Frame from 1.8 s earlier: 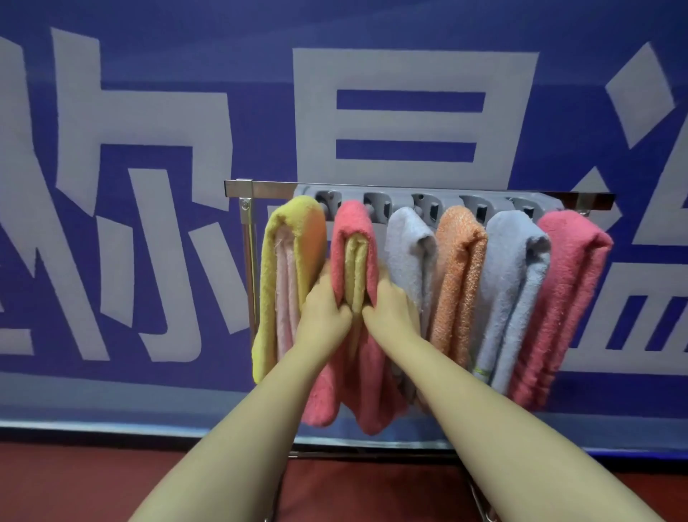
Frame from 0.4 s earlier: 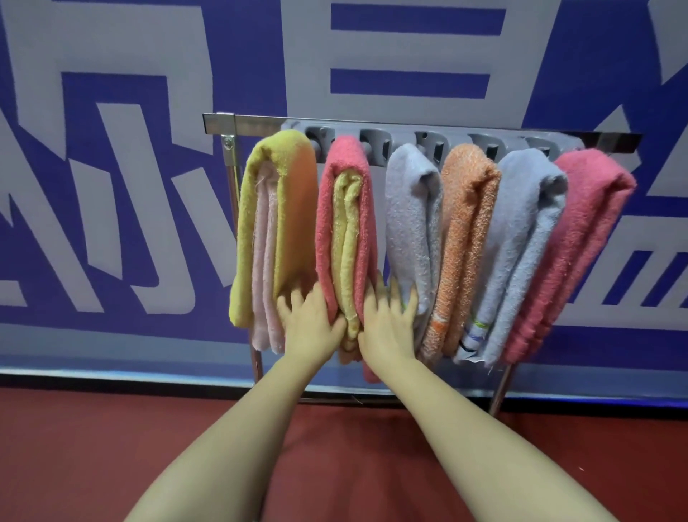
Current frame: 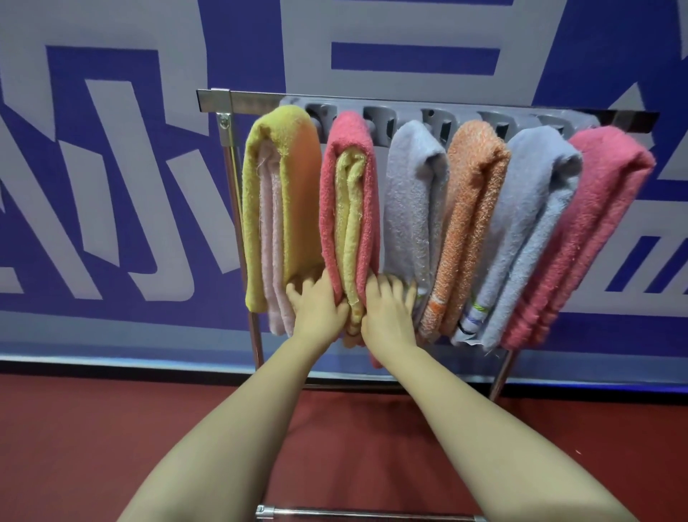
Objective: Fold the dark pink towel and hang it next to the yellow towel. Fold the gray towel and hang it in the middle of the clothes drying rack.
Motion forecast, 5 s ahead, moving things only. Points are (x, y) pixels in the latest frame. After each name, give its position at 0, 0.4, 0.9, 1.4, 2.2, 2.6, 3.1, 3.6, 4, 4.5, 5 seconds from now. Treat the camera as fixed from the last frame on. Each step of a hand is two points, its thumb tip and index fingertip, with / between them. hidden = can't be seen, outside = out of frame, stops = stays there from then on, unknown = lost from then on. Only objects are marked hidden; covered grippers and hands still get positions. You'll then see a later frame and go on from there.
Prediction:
dark pink towel: (349, 221) (348, 221) (347, 219) (349, 223) (425, 446) stops
left hand: (344, 293)/(341, 269) (332, 300)/(322, 291) (329, 306)/(323, 303) (323, 325)/(320, 317) (331, 446)/(330, 404) outside outside outside outside outside outside
right hand: (368, 320)/(367, 276) (364, 308)/(374, 280) (354, 313)/(358, 292) (361, 324)/(361, 301) (399, 457)/(381, 401) outside outside outside outside outside outside

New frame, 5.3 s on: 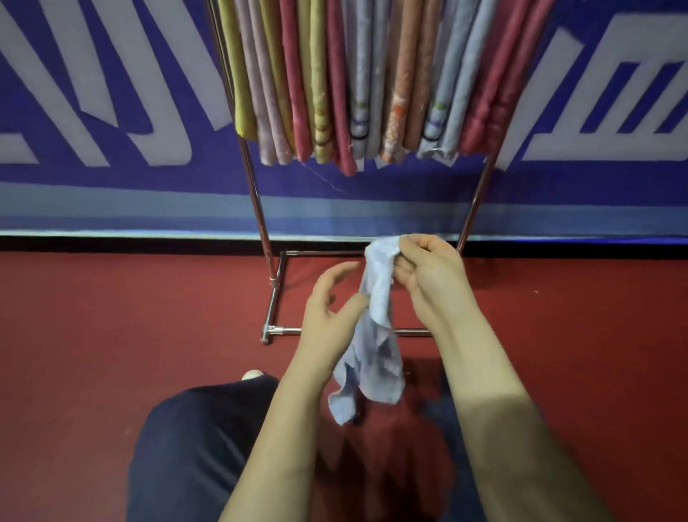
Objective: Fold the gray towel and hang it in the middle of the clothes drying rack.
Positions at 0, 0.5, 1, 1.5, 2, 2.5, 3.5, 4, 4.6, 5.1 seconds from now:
plain gray towel: (373, 334) (392, 341) (406, 316) (378, 368) (380, 377) (413, 309) (416, 330) (421, 325) (361, 377) (374, 384)
left hand: (367, 294)/(364, 267) (331, 220)/(343, 207) (413, 236)/(368, 165) (391, 206)/(389, 220) (406, 241)/(405, 238) (382, 291)/(378, 295) (377, 280)/(377, 278) (359, 238)/(346, 240) (370, 260)/(384, 257) (375, 264)/(379, 266)
right hand: (399, 242)/(395, 243) (430, 162)/(431, 148) (459, 152)/(445, 131) (400, 247)/(393, 216) (412, 210)/(426, 206) (538, 146)/(559, 144) (489, 180)/(505, 179) (474, 207)/(479, 213) (390, 256)/(381, 249) (382, 264)/(368, 258)

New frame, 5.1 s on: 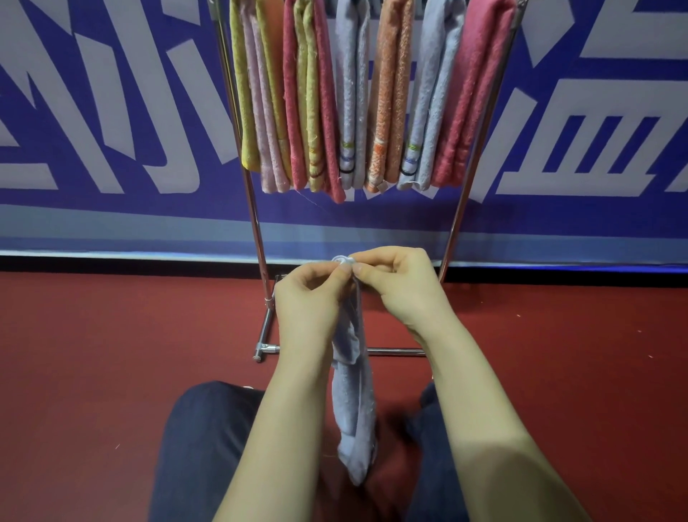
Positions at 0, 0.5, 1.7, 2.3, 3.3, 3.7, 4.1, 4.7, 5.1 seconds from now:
plain gray towel: (351, 371) (354, 359) (365, 339) (369, 319) (346, 357) (345, 347) (351, 345) (361, 333) (369, 325)
left hand: (349, 265)/(353, 268) (315, 238)/(359, 258) (325, 230)/(315, 234) (308, 211)/(304, 208) (294, 222)/(297, 228) (346, 231)/(352, 228) (324, 214)/(361, 234) (356, 225)/(309, 205) (368, 227)/(356, 217)
right hand: (355, 267)/(345, 262) (366, 258)/(363, 254) (441, 219)/(436, 219) (441, 203)/(438, 205) (394, 221)/(393, 233) (363, 227)/(364, 237) (363, 231)/(363, 231) (382, 226)/(374, 218) (409, 203)/(393, 200)

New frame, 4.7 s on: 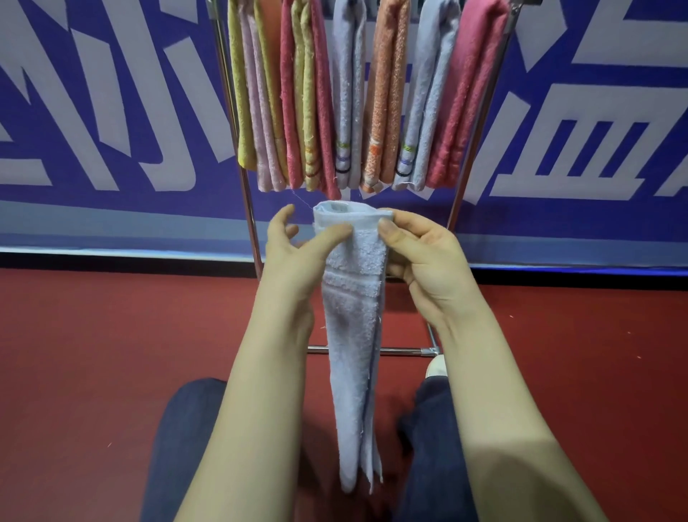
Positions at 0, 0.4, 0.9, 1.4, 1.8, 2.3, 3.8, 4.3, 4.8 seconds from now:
plain gray towel: (354, 328) (361, 320) (357, 302) (341, 297) (354, 301) (361, 319) (359, 270) (332, 223) (285, 101)
left hand: (349, 222)/(303, 203) (361, 224)/(350, 215) (363, 232)/(366, 223) (319, 169)/(318, 170) (282, 249)/(269, 255) (351, 249)/(366, 263) (335, 203)/(358, 223) (314, 126)/(348, 145) outside/(307, 18)
right hand: (375, 224)/(367, 216) (402, 202)/(386, 198) (387, 173)/(377, 168) (365, 324)/(359, 310) (368, 269)/(366, 268) (367, 259)/(354, 263) (368, 192)/(356, 204) (328, 124)/(331, 153) outside/(304, 53)

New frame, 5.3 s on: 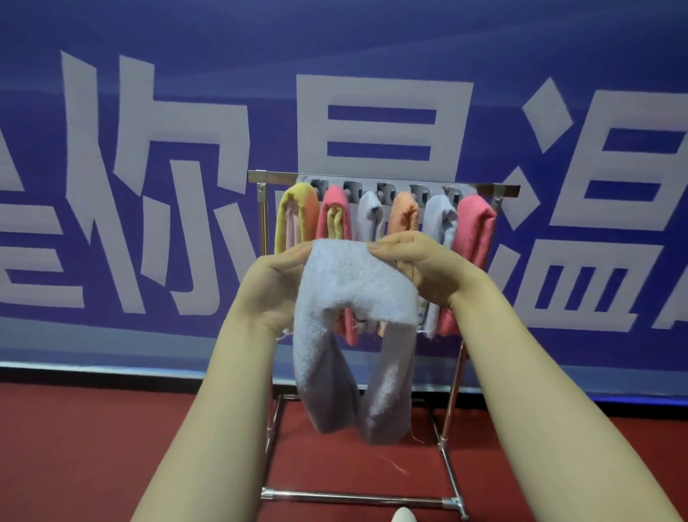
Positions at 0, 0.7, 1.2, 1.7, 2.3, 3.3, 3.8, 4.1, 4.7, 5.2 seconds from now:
plain gray towel: (355, 301) (393, 239) (373, 230) (374, 247) (369, 253) (370, 255) (370, 241) (367, 251) stops
left hand: (322, 253)/(338, 247) (378, 196)/(394, 201) (365, 179)/(361, 177) (353, 187)/(350, 186) (357, 200)/(357, 209) (367, 216)/(364, 210) (347, 195)/(350, 186) (358, 227)/(354, 224) (347, 277)/(339, 269) (351, 300)/(351, 296)
right hand: (365, 253)/(356, 264) (409, 188)/(402, 192) (381, 177)/(372, 184) (387, 189)/(383, 196) (384, 195)/(382, 201) (390, 221)/(383, 212) (400, 202)/(392, 196) (387, 235)/(382, 226) (393, 285)/(397, 273) (379, 312)/(379, 305)

